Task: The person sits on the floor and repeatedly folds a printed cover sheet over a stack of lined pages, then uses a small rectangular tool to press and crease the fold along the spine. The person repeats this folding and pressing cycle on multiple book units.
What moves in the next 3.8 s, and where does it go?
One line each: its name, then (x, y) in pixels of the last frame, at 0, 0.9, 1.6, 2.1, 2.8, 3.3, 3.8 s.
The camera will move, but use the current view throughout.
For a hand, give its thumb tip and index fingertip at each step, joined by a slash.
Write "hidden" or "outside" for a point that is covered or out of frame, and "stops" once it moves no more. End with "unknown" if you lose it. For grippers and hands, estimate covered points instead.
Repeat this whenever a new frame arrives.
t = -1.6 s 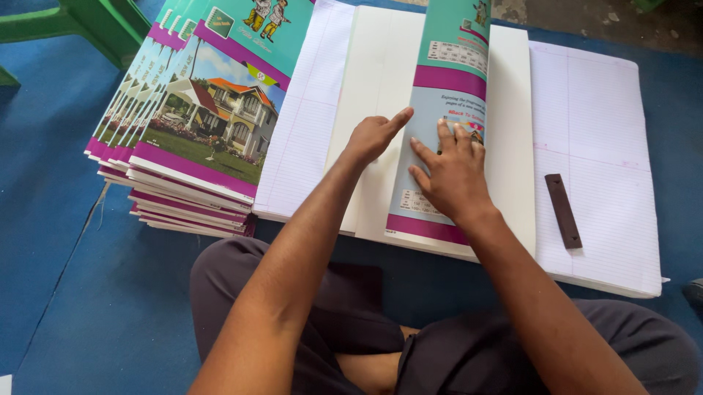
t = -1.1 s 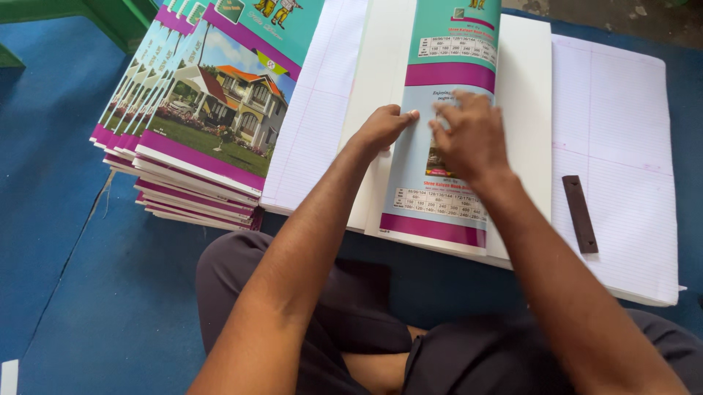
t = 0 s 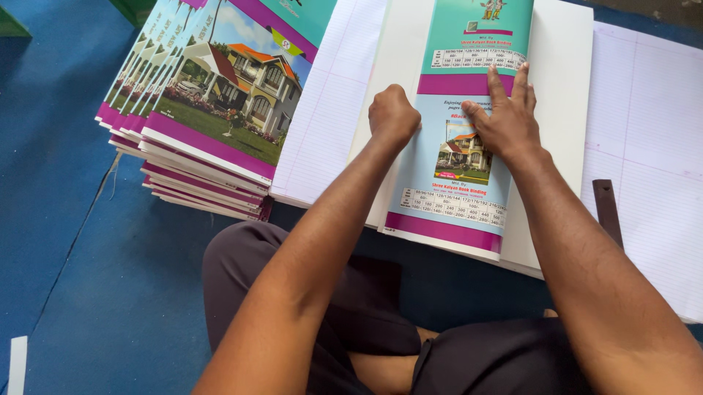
left hand: (413, 120)/(403, 111) (400, 111)/(401, 109) (428, 115)/(429, 108) (433, 135)/(434, 112) (445, 121)/(453, 98) stops
right hand: (461, 105)/(491, 66) (454, 105)/(484, 72) (453, 108)/(480, 76) (469, 101)/(492, 68) (467, 107)/(502, 78) (473, 108)/(499, 81) (554, 130)/(568, 111)

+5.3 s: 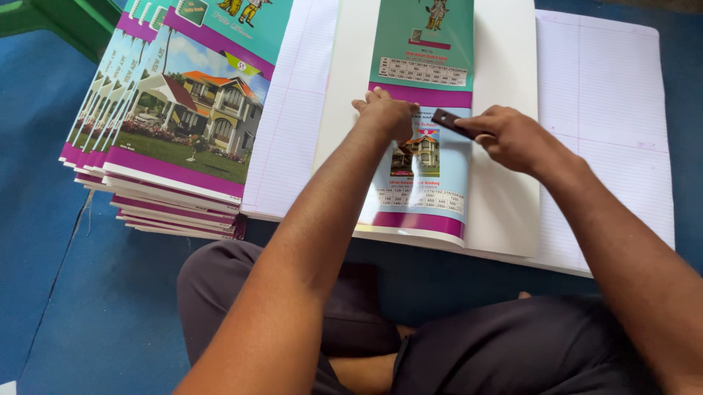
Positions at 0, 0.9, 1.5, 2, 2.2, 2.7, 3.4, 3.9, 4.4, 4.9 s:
dark brown rectangular creasing tool: (464, 126) (456, 101) (460, 58) (461, 35) (460, 25) (463, 0) outside (465, 27) (461, 60) (460, 97)
left hand: (400, 141)/(417, 105) (401, 128)/(418, 100) (404, 131)/(416, 106) (408, 129)/(418, 107) (411, 132)/(418, 107) (411, 127)/(418, 107) (408, 136)/(419, 104) (421, 140)/(419, 105) (404, 135)/(419, 104) (401, 140)/(418, 103)
right hand: (479, 141)/(460, 126) (466, 113)/(455, 113) (464, 69)/(463, 73) (466, 48)/(465, 51) (464, 33)/(464, 39) (467, 7)/(468, 12) (478, 14)/outside (480, 43)/(475, 37) (476, 69)/(463, 57) (476, 108)/(461, 93)

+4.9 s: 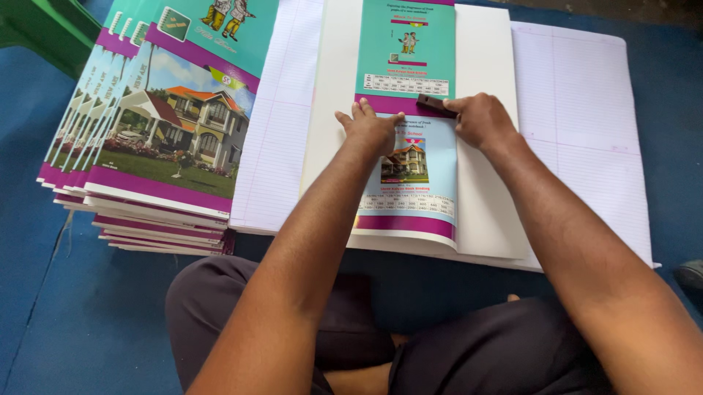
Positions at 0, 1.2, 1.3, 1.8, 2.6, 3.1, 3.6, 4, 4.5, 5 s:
printed notebook cover sheet: (405, 110) (406, 110) (406, 110) (407, 110) (409, 111) (410, 111) (411, 111) (411, 109) (399, 109) (387, 100)
dark brown rectangular creasing tool: (443, 108) (442, 211) (441, 214) (446, 245) (461, 266) (534, 176) (583, 190) stops
left hand: (387, 150)/(403, 113) (387, 153)/(402, 112) (387, 152)/(400, 112) (391, 149)/(396, 123) (389, 154)/(395, 136) (393, 149)/(403, 137) (460, 162)/(430, 131) (455, 164)/(433, 118) (446, 158)/(434, 111) (426, 133)/(422, 130)
right hand: (459, 117)/(444, 102) (455, 204)/(439, 201) (457, 209)/(440, 205) (469, 239)/(445, 231) (474, 253)/(455, 247) (526, 189)/(527, 169) (568, 194)/(573, 186) (544, 181)/(555, 170) (510, 186)/(523, 169) (510, 186)/(522, 169)

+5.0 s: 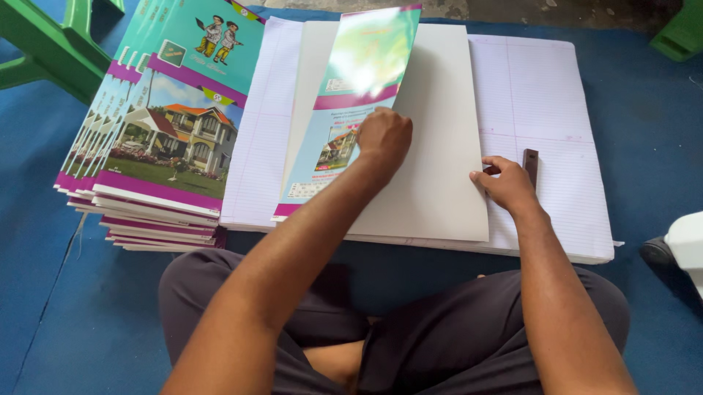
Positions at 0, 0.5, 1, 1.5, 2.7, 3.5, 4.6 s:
printed notebook cover sheet: (354, 104) (321, 39) (223, 95) (207, 94) (191, 89) stops
printed notebook cover sheet: (423, 123) (423, 123) (423, 123) (423, 123) (423, 123) (387, 119) (408, 119)
left hand: (391, 132)/(388, 130) (314, 64)/(316, 57) (206, 51)/(203, 31) (180, 80)/(171, 57) (332, 161)/(296, 132) (329, 153)/(290, 127) (327, 150)/(313, 135)
right hand: (472, 175)/(484, 161) (471, 176)/(481, 161) (472, 176)/(483, 162) (473, 177)/(484, 162) (464, 173)/(470, 171) (476, 158)/(481, 140) (526, 126)/(504, 117)

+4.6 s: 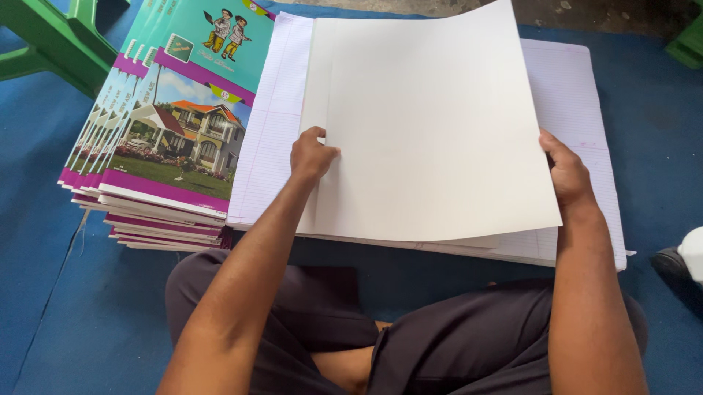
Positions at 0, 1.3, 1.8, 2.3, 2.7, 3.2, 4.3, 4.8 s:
printed notebook cover sheet: (423, 123) (425, 121) (422, 115) (401, 113) (396, 105) (395, 108) (388, 117) (386, 117)
left hand: (337, 152)/(322, 135) (349, 155)/(339, 151) (354, 151)/(364, 143) (372, 118)/(362, 142) (369, 116)/(358, 135) (366, 120)/(354, 134) (339, 135)/(334, 130) (334, 133)/(333, 130)
right hand: (545, 134)/(521, 123) (445, 141)/(440, 118) (400, 154)/(397, 131) (371, 161)/(372, 137) (395, 107)/(402, 81) (398, 104)/(422, 73) (381, 115)/(404, 81) (378, 116)/(401, 84)

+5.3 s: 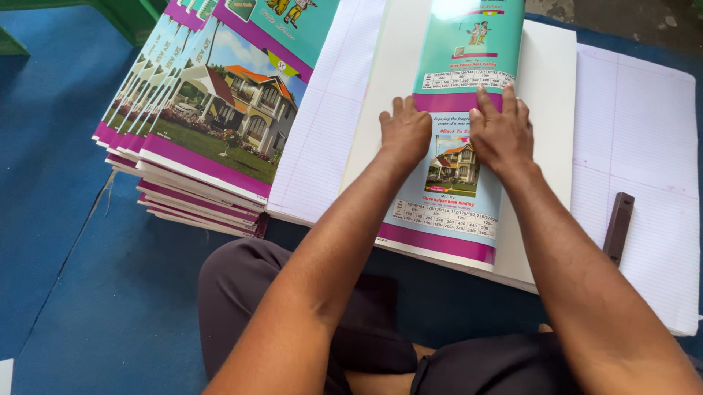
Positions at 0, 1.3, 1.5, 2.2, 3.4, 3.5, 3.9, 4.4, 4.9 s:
dark brown rectangular creasing tool: (618, 229) (618, 229) (618, 229) (618, 229) (612, 182) (592, 164) (503, 153) (499, 159) (504, 139)
left hand: (416, 134)/(419, 133) (439, 164)/(430, 135) (436, 161)/(430, 134) (435, 157)/(449, 132) (437, 160)/(449, 128) (440, 161)/(450, 126) (448, 162)/(450, 127) (447, 155)/(448, 123) (464, 164)/(447, 125)
right hand: (472, 112)/(480, 88) (467, 127)/(476, 103) (467, 128)/(478, 105) (517, 135)/(528, 113) (604, 190)/(611, 160) (590, 173)/(585, 148) (518, 169)/(497, 151) (510, 175)/(489, 164) (507, 149)/(495, 146)

